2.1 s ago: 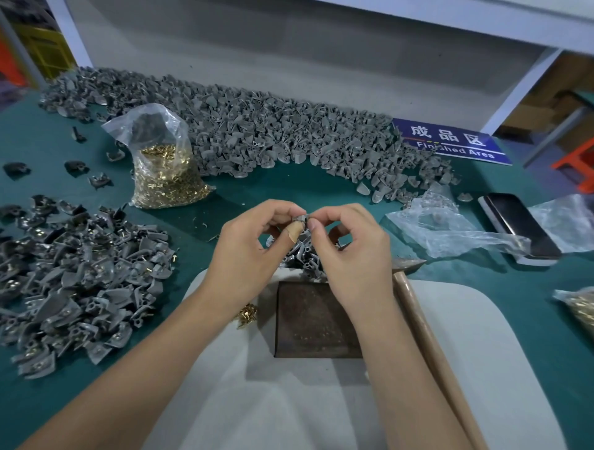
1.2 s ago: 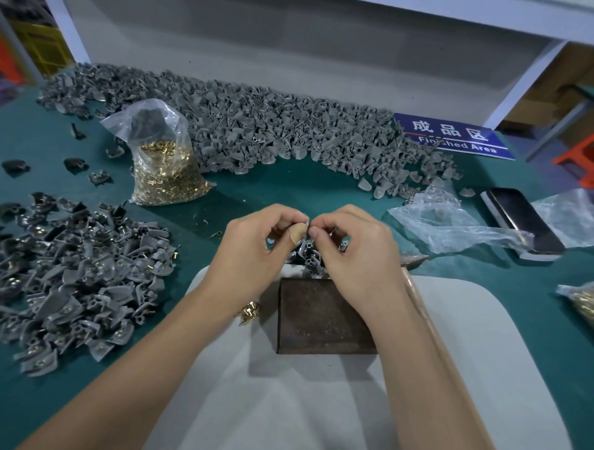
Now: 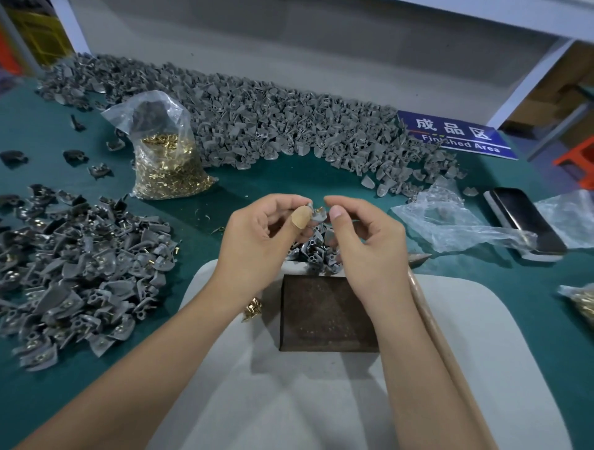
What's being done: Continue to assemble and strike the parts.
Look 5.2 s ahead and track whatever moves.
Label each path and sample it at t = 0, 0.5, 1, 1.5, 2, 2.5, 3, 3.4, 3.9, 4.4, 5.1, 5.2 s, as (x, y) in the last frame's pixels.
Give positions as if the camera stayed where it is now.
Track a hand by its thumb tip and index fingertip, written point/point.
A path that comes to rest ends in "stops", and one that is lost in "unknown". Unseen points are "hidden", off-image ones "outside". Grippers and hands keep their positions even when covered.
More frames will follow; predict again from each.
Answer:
wooden-handled hammer: (438, 336) (410, 280) (458, 288) (415, 296) (393, 298) (408, 287) (410, 283) (392, 291) (384, 298) (371, 301) (378, 299) (394, 290)
small grey plastic part: (316, 214) (361, 266) (343, 290) (342, 289) (341, 289) (341, 288) (339, 289) (337, 290) (337, 292) (336, 290) (336, 287) (337, 286)
left hand: (305, 210)/(308, 203) (351, 265)/(351, 262) (334, 289)/(336, 285) (330, 290)/(330, 289) (329, 287)/(329, 286) (331, 285)/(330, 282) (331, 284)/(327, 283) (326, 286)/(327, 284) (322, 288)/(326, 285) (326, 286)/(324, 285) stops
right hand: (337, 209)/(327, 199) (418, 269)/(429, 275) (443, 286)/(456, 273) (392, 281)/(406, 296) (384, 286)/(381, 286) (402, 278)/(396, 284) (406, 277)/(398, 269) (395, 283)/(393, 276) (388, 288)/(384, 281) (383, 287)/(379, 283) (382, 280)/(379, 275) (392, 274)/(388, 271)

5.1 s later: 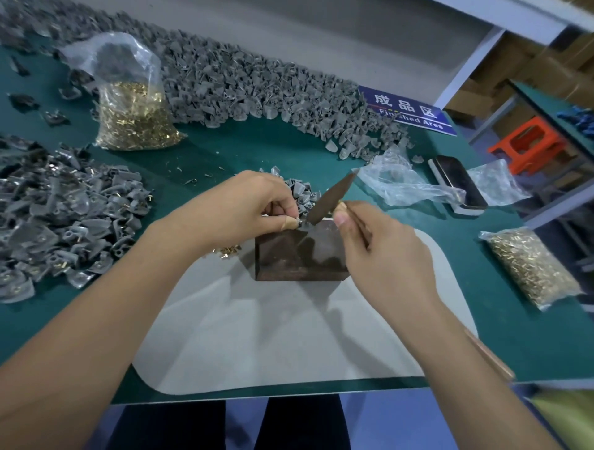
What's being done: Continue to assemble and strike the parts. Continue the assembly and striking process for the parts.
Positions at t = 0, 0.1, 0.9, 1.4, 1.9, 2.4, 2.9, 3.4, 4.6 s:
wooden-handled hammer: (341, 206) (352, 197) (362, 203) (365, 306) (360, 316) stops
small grey plastic part: (304, 225) (305, 224) (304, 224) (316, 225) (135, 189) hidden hidden hidden hidden
left hand: (294, 224)/(293, 221) (294, 223)/(293, 221) (293, 224)/(292, 222) (303, 225)/(304, 223) (120, 194)/(117, 197) (193, 243)/(199, 236) (181, 220)/(181, 226) (278, 188)/(290, 213) (283, 184)/(286, 176)
right hand: (344, 209)/(340, 211) (351, 204)/(348, 206) (356, 200)/(360, 229) (365, 222)/(364, 244) (218, 216)/(215, 228) (277, 202)/(272, 208) (276, 203)/(271, 211) (288, 201)/(286, 189) (312, 186)/(311, 173)

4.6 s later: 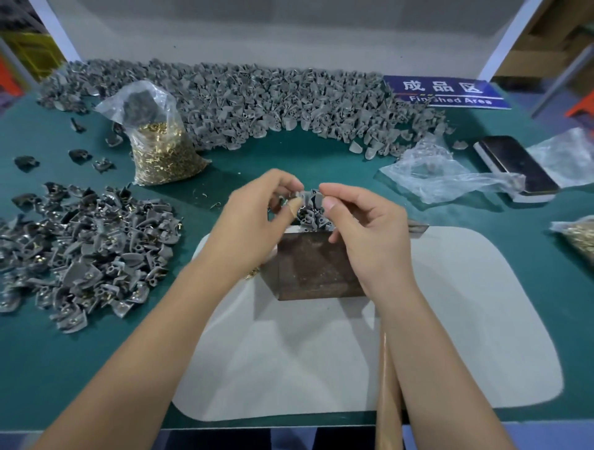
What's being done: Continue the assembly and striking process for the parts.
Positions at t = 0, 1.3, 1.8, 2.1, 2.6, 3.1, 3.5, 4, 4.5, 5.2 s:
small grey plastic part: (299, 197) (300, 212) (302, 211) (302, 209) (302, 208) (303, 210) (301, 212) (305, 209) (308, 206) (304, 212)
left hand: (298, 199)/(300, 190) (290, 211)/(295, 202) (290, 209)/(295, 202) (291, 208)/(297, 202) (292, 209)/(297, 201) (293, 208)/(298, 201) (290, 209)/(298, 204) (294, 208)/(297, 203) (297, 207)/(300, 202) (299, 216)/(302, 208)
right hand: (328, 198)/(323, 185) (307, 216)/(302, 212) (311, 215)/(304, 209) (309, 213)/(307, 212) (312, 214)/(306, 208) (314, 214)/(308, 212) (312, 219)/(307, 218) (313, 213)/(309, 212) (316, 209)/(313, 207) (311, 217)/(309, 220)

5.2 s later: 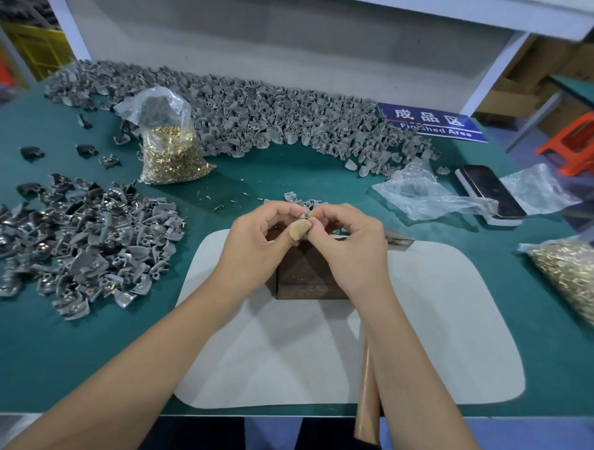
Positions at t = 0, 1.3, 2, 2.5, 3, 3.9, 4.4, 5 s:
wooden-handled hammer: (368, 345) (377, 242) (341, 235) (338, 234) (340, 228) (336, 230) (340, 233) (334, 238)
small grey plastic part: (305, 219) (319, 244) (317, 247) stops
left hand: (300, 222)/(304, 215) (310, 244)/(310, 242) (308, 245)/(307, 245) (306, 244)/(305, 246) stops
right hand: (311, 224)/(309, 225) (372, 232)/(372, 243) (355, 233)/(358, 258) (350, 233)/(353, 252) (348, 225)/(350, 238) (347, 228)/(346, 235) (350, 229)/(350, 239) (344, 228)/(350, 245)

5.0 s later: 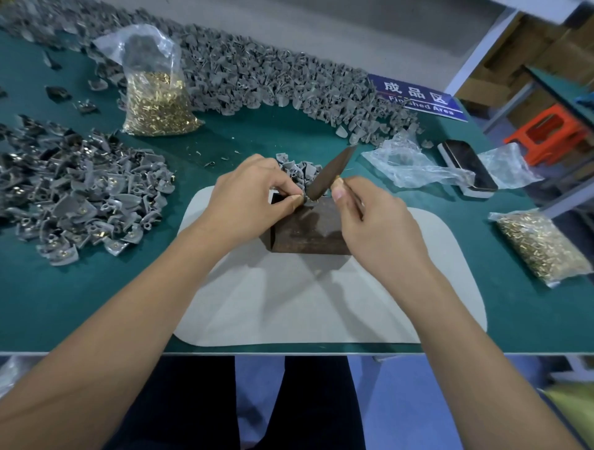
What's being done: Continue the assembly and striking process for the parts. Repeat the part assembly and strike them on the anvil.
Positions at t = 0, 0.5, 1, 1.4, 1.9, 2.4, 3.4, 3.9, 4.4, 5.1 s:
wooden-handled hammer: (339, 183) (349, 172) (348, 174) (379, 183) (377, 290) (365, 264) stops
small grey plastic part: (309, 201) (310, 200) (309, 199) (309, 200) (311, 198) (281, 177) (109, 179) hidden hidden hidden
left hand: (301, 195)/(302, 197) (302, 195)/(300, 196) (300, 194)/(298, 196) (302, 195)/(299, 197) (298, 198)/(301, 195) (275, 178)/(275, 179) (102, 178)/(102, 170) (217, 223)/(217, 203) (231, 213)/(227, 214) (292, 147)/(299, 160)
right hand: (342, 182)/(345, 200) (347, 178)/(351, 200) (345, 179)/(352, 204) (371, 179)/(376, 213) (368, 207)/(362, 230) (315, 165)/(314, 190) (148, 137)/(140, 147) (271, 180)/(263, 186) (270, 178)/(266, 186) (298, 161)/(298, 144)

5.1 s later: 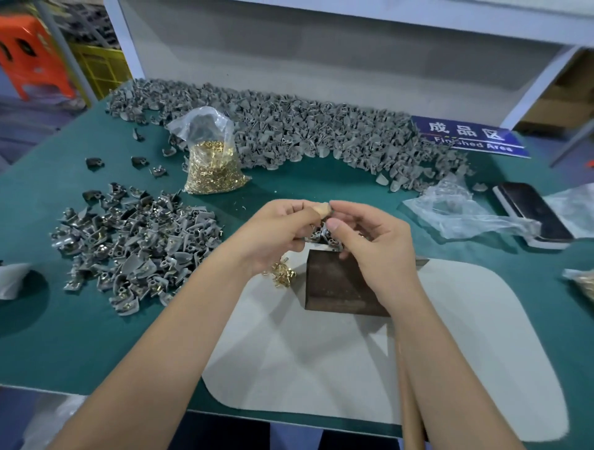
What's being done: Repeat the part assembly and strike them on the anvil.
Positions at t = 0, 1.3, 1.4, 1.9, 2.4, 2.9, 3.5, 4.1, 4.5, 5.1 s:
small grey plastic part: hidden hidden hidden hidden (327, 190) (337, 200) (342, 208) stops
left hand: (326, 208)/(334, 219) (335, 244)/(342, 232) (339, 244)/(341, 230) (339, 244)/(337, 241) (328, 194)/(337, 179) (333, 198)/(339, 190) (338, 212)/(340, 202) stops
right hand: (332, 222)/(332, 207) (358, 207)/(357, 208) (359, 206)/(358, 208) (358, 205)/(358, 208) (355, 205)/(353, 204) (351, 205)/(348, 201) (350, 209)/(346, 207) stops

